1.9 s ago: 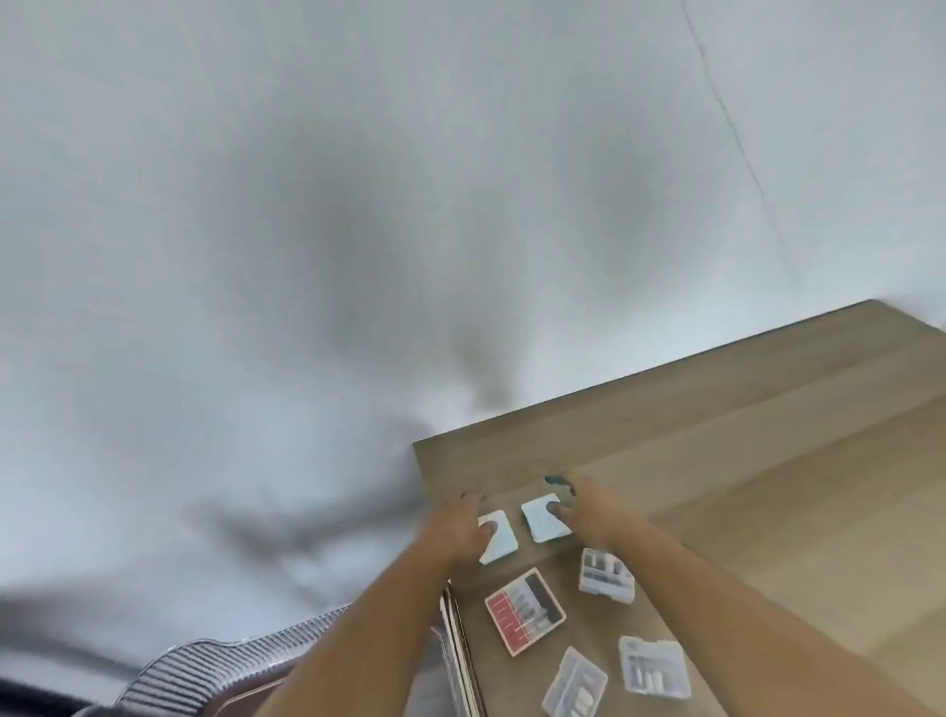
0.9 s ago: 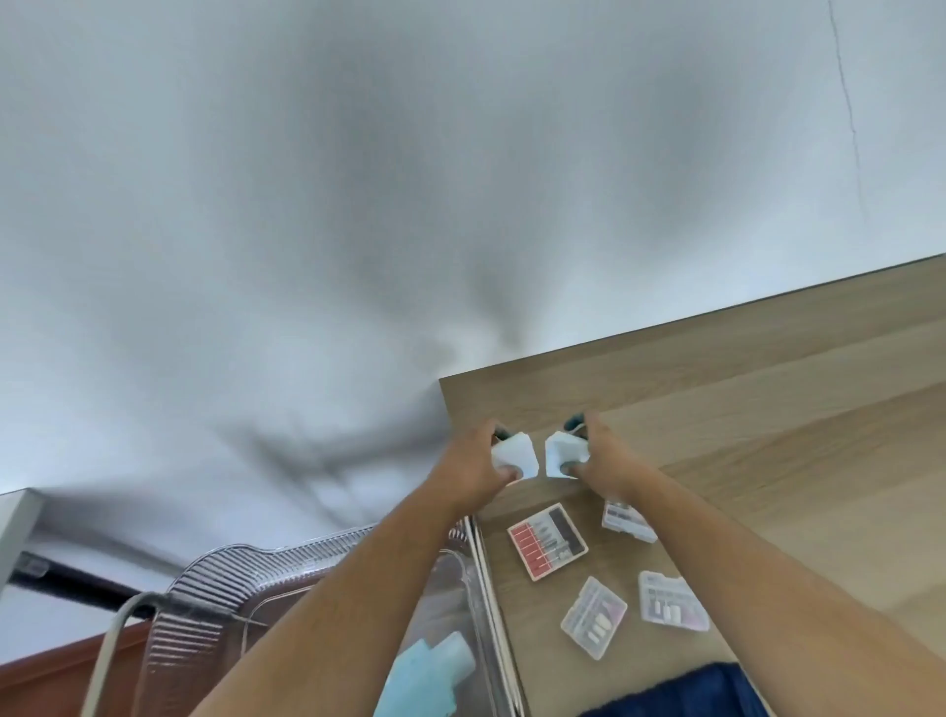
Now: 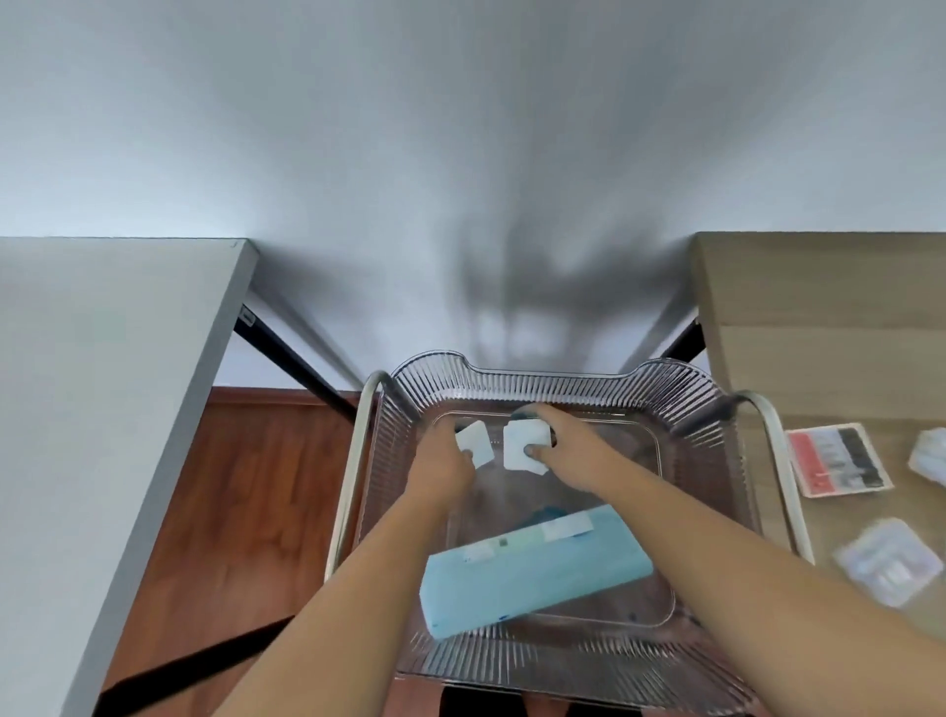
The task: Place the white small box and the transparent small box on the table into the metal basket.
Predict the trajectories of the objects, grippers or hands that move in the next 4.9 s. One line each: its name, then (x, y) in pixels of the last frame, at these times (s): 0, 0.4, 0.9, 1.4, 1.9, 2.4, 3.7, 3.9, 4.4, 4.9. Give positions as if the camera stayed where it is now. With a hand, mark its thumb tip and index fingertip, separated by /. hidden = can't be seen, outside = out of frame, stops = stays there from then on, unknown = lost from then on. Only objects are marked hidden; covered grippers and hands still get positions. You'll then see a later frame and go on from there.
small white square box: (473, 444) (472, 447) (469, 440) (470, 436) (463, 428) (461, 419) (448, 416) stops
small white square box: (526, 445) (530, 443) (519, 439) (511, 437) (502, 430) (493, 424) (479, 415) stops
small box with red and black contents: (835, 460) (835, 460) (835, 460) (835, 460) (835, 460) (835, 460) (835, 460) (858, 463) (853, 452) (603, 411)
small transparent plastic box: (931, 455) hidden hidden hidden hidden hidden outside (935, 459) (916, 445) (724, 399)
left hand: (465, 450)/(464, 424) (485, 464)/(451, 423) (458, 461)/(456, 414) (463, 462)/(455, 413) (460, 453)/(445, 407) (453, 439)/(445, 400) (868, 459)/(869, 375) (868, 499)/(856, 410) (852, 491)/(833, 424) (603, 448)/(602, 368)
right hand: (528, 448)/(513, 418) (531, 465)/(527, 410) (534, 458)/(519, 404) (520, 462)/(519, 405) (509, 457)/(509, 402) (506, 448)/(501, 421) outside outside outside (747, 437)/(733, 372)

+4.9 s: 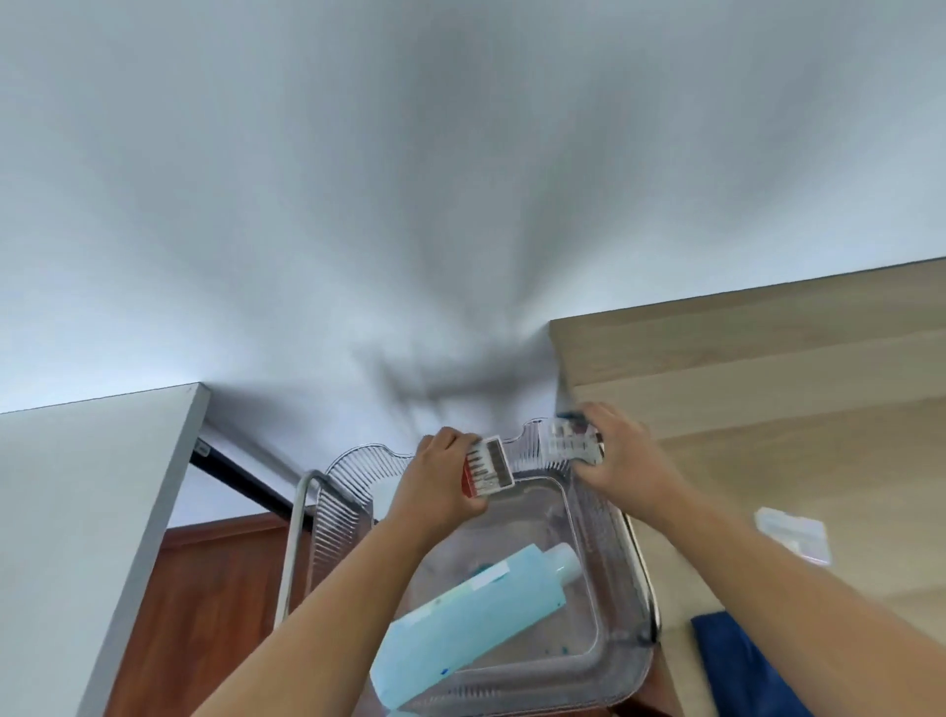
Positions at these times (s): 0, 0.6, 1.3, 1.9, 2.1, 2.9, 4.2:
small box with red and black contents: (486, 467) (472, 499) (466, 499) (459, 495) (456, 494) (454, 505) (454, 505)
small transparent plastic box: (571, 441) (515, 488) (503, 494) (495, 485) (493, 485) (516, 489) hidden
small transparent plastic box: (702, 543) (702, 543) (702, 543) (702, 543) (702, 543) (710, 536) (439, 495)
small transparent plastic box: (794, 537) (794, 537) (794, 537) (794, 537) (794, 537) (773, 531) (489, 487)
left hand: (488, 496)/(479, 434) (468, 517)/(466, 467) (458, 515)/(454, 476) (453, 514)/(446, 474) (453, 504)/(446, 463) (721, 570)/(722, 487) (434, 513)/(434, 474)
right hand: (576, 464)/(557, 419) (523, 503)/(513, 471) (516, 503)/(498, 473) (498, 499)/(490, 475) (492, 495)/(487, 466) (785, 549)/(770, 499) (489, 500)/(481, 458)

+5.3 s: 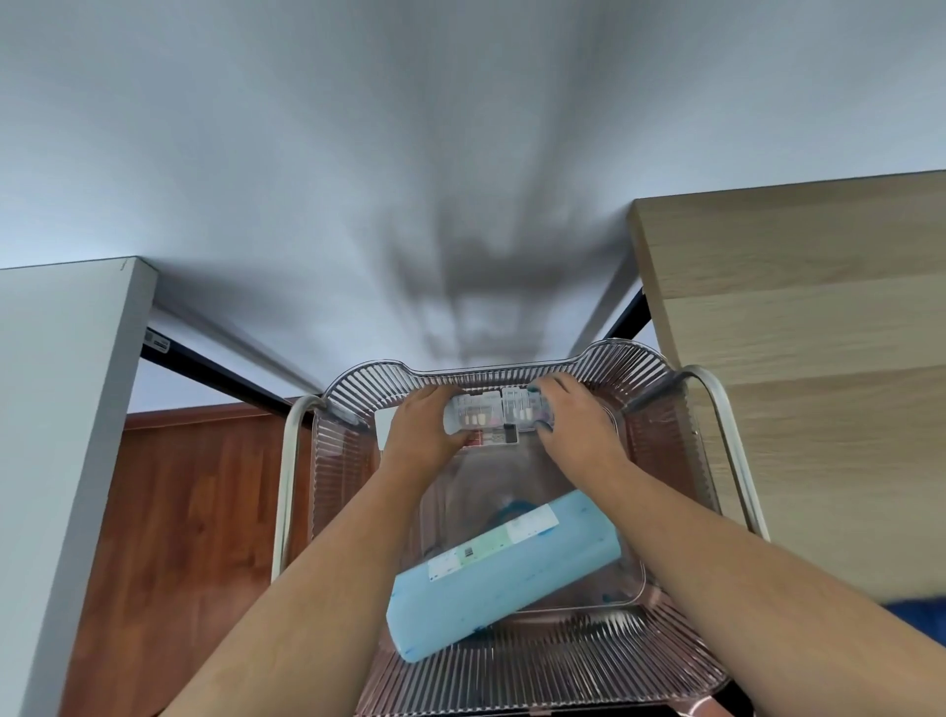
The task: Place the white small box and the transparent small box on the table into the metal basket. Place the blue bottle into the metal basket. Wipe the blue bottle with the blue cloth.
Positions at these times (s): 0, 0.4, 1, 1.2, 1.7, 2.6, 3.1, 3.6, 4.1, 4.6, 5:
light blue bottle: (504, 572) (504, 572) (509, 566) (493, 557) (497, 538) (545, 552) (541, 538) stops
dark blue cloth: (921, 616) (921, 616) (921, 616) (921, 616) (921, 616) (921, 616) (921, 616) (921, 616) outside outside (656, 678)
left hand: (473, 430)/(457, 390) (474, 470)/(449, 411) (519, 608)/(512, 508) (496, 595)/(486, 507) (496, 583)/(485, 491) (542, 605)/(502, 522) outside/(698, 715) (870, 658)/(840, 586) outside outside outside
right hand: (537, 420)/(528, 379) (580, 435)/(550, 409) (631, 525)/(606, 490) (603, 518)/(581, 470) (605, 489)/(585, 457) (559, 626)/(523, 539) (925, 626)/(933, 573) (943, 650)/(945, 574) outside outside (696, 616)/(698, 650)

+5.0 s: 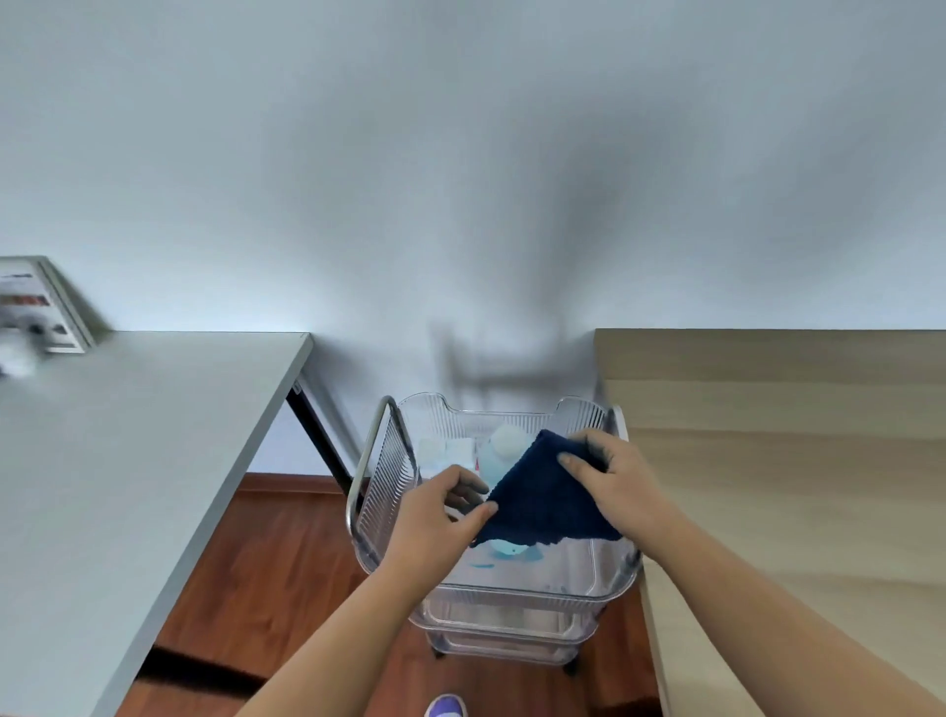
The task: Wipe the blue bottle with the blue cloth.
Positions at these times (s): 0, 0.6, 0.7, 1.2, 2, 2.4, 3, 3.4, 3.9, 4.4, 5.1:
light blue bottle: (506, 466) (508, 475) (506, 476) (507, 484) (502, 478) (511, 483) stops
dark blue cloth: (544, 498) (531, 491) (525, 496) (533, 482) (522, 477) (570, 483) (595, 496) (580, 495) (535, 493) (535, 491) (566, 475)
left hand: (496, 508)/(489, 497) (522, 456)/(518, 420) (520, 458)/(516, 420) (520, 458)/(516, 419) (516, 458)/(520, 418) (521, 459)/(514, 418) (511, 467)/(527, 422) (525, 458)/(515, 424) (522, 457)/(513, 419) (522, 457)/(514, 419) (513, 456)/(513, 413)
right hand: (560, 456)/(555, 461) (543, 455)/(541, 450) (545, 469)/(541, 450) (536, 442)/(521, 421) (540, 443)/(522, 428) (601, 437)/(571, 440) (621, 449)/(592, 453) (609, 448)/(582, 444) (534, 453)/(519, 426) (536, 447)/(516, 432) (588, 431)/(572, 414)

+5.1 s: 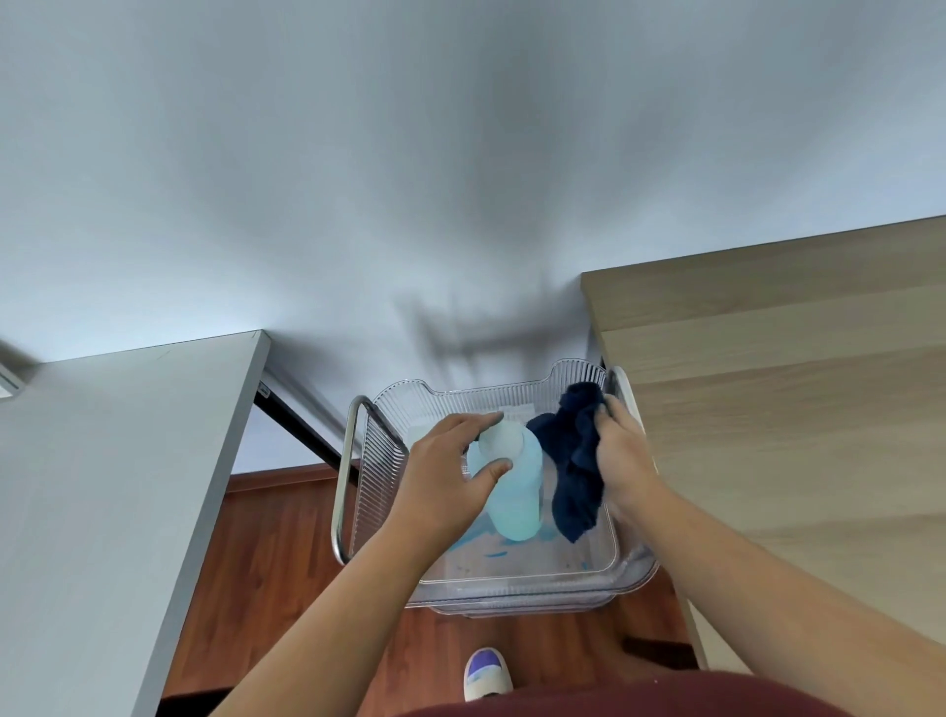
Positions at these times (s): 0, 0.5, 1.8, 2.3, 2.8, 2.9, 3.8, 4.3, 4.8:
light blue bottle: (510, 480) (518, 480) (499, 478) (497, 480) (507, 481) (504, 478) (507, 483) (505, 478) (475, 433)
dark blue cloth: (573, 458) (596, 476) (522, 492) (520, 498) (534, 499) (527, 498) (541, 477) (544, 506) (502, 432)
left hand: (511, 460)/(503, 408) (521, 466)/(515, 417) (522, 462)/(506, 427) (520, 464)/(503, 431) (518, 458)/(499, 423) (520, 459)/(501, 424) (518, 475)/(501, 423) (521, 520)/(484, 452) (469, 370)/(454, 359)
right hand: (591, 406)/(571, 388) (606, 428)/(578, 423) (525, 465)/(509, 426) (528, 468)/(513, 431) (544, 452)/(515, 440) (538, 456)/(516, 426) (548, 441)/(521, 424) (549, 453)/(524, 437) (496, 441)/(501, 359)

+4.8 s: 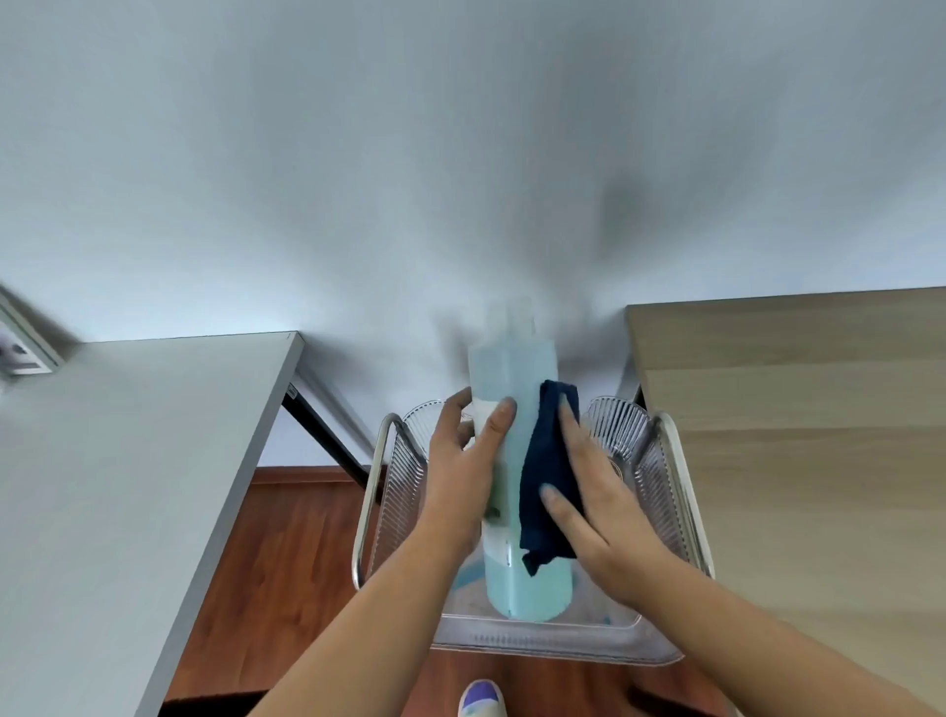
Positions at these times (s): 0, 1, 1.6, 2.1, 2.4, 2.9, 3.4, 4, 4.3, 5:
light blue bottle: (517, 473) (536, 467) (529, 429) (541, 460) (495, 411) (500, 375) (513, 349) (519, 356) (482, 314) (500, 342)
dark blue cloth: (548, 476) (575, 374) (585, 381) (552, 307) (566, 424) (568, 311) (536, 226) (566, 172) (576, 367) (575, 362)
left hand: (520, 407)/(500, 390) (495, 357)/(507, 317) (468, 328)/(510, 323) (529, 399)/(487, 305) (469, 343)/(465, 267) (465, 316)/(480, 258) (486, 307)/(454, 229) (485, 309)/(478, 228) (432, 249)/(423, 181) (457, 277)/(426, 193)
right hand: (540, 484)/(554, 398) (561, 371)/(560, 281) (555, 382)/(536, 286) (548, 298)/(539, 200) (534, 442)/(536, 308) (541, 304)/(527, 190) (518, 209)/(510, 96) (540, 169)/(530, 35) (537, 323)/(532, 192) (558, 346)/(536, 221)

